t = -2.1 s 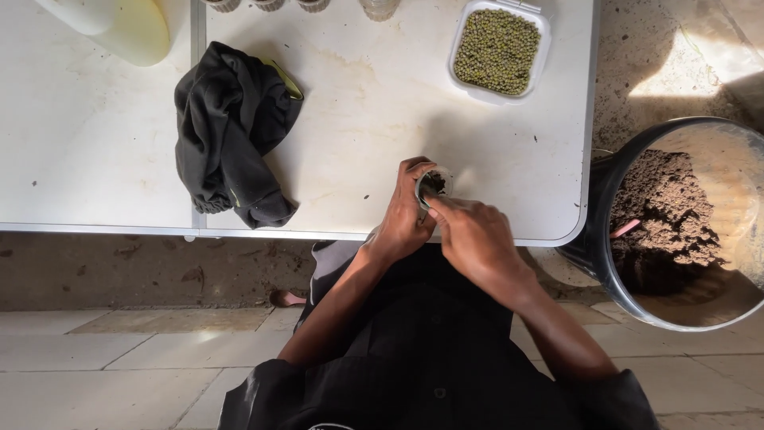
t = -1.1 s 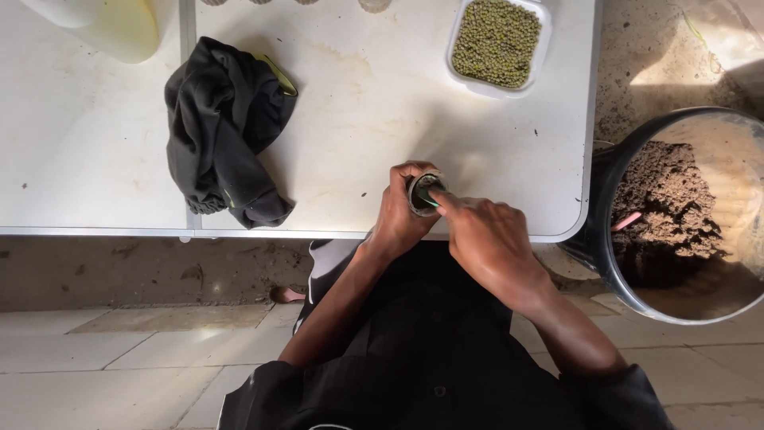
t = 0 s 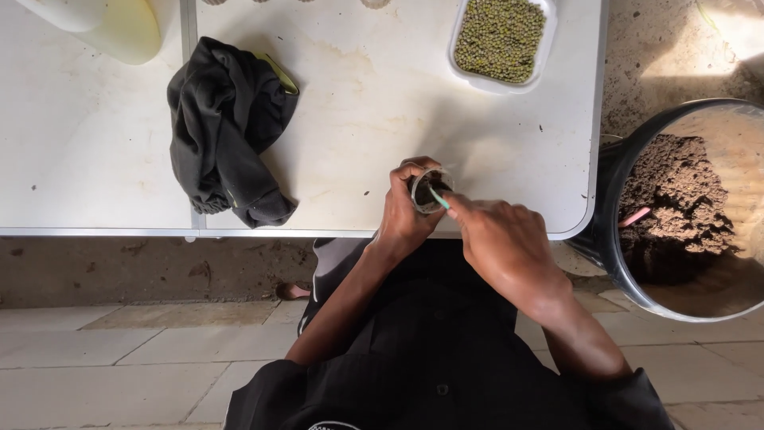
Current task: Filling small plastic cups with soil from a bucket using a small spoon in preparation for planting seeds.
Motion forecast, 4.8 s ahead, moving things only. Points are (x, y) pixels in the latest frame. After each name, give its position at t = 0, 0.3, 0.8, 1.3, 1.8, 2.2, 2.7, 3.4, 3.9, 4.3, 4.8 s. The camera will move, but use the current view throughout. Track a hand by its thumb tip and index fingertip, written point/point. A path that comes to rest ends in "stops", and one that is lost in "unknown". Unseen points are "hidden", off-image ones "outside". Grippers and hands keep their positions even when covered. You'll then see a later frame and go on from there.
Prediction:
small clear plastic cup with soil: (431, 191) (429, 187) (423, 194) (442, 179) (523, 159) (527, 136) (649, 38) (558, 154) (578, 164) (598, 151) (590, 151)
small green plastic spoon: (441, 198) (432, 206) (427, 200) (463, 199) (673, 174) (647, 158) (656, 169) (643, 171) (644, 170) (649, 165) (634, 160)
left hand: (445, 198)/(422, 171) (437, 198)/(423, 161) (446, 190)/(410, 177) (467, 190)/(443, 152) (523, 182)/(529, 130) (527, 157)/(533, 103) (642, 76)/outside (552, 187)/(567, 130) (574, 188)/(583, 142) (588, 174)/(618, 124) (582, 171)/(610, 126)
right hand: (463, 214)/(451, 210) (452, 212)/(442, 211) (453, 223)/(437, 214) (484, 218)/(472, 215) (688, 164)/(674, 217) (653, 152)/(657, 184) (664, 164)/(671, 175) (651, 169)/(657, 174) (654, 167)/(656, 172) (658, 165)/(651, 167) (642, 166)/(632, 167)

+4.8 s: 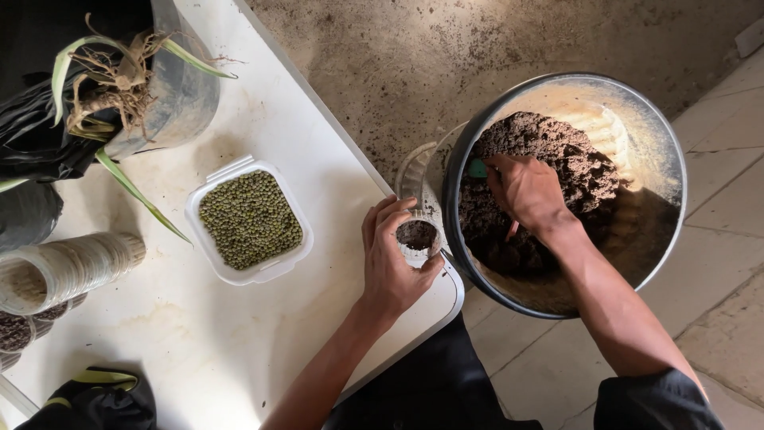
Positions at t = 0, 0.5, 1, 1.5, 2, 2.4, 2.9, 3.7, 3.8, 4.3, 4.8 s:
small green plastic spoon: (482, 168) (494, 161) (490, 161) (487, 169) (529, 161) (501, 165) (503, 160) (448, 236) (438, 234) (445, 255) (426, 255)
left hand: (428, 251)/(412, 215) (425, 245)/(407, 208) (427, 247)/(408, 209) (424, 247)/(404, 209) (444, 243)/(415, 207) (446, 244)/(418, 207) (443, 247)/(419, 207) (452, 247)/(419, 217) (450, 247)/(417, 220) (445, 250)/(416, 225) (437, 252)/(402, 224)
right hand: (490, 173)/(486, 172) (506, 155)/(502, 155) (496, 167)/(499, 165) (498, 169)/(496, 170) (532, 163)/(529, 165) (512, 169)/(502, 164) (517, 168)/(506, 160) (474, 241)/(466, 231) (479, 243)/(460, 229) (481, 274)/(461, 256) (441, 279)/(438, 250)

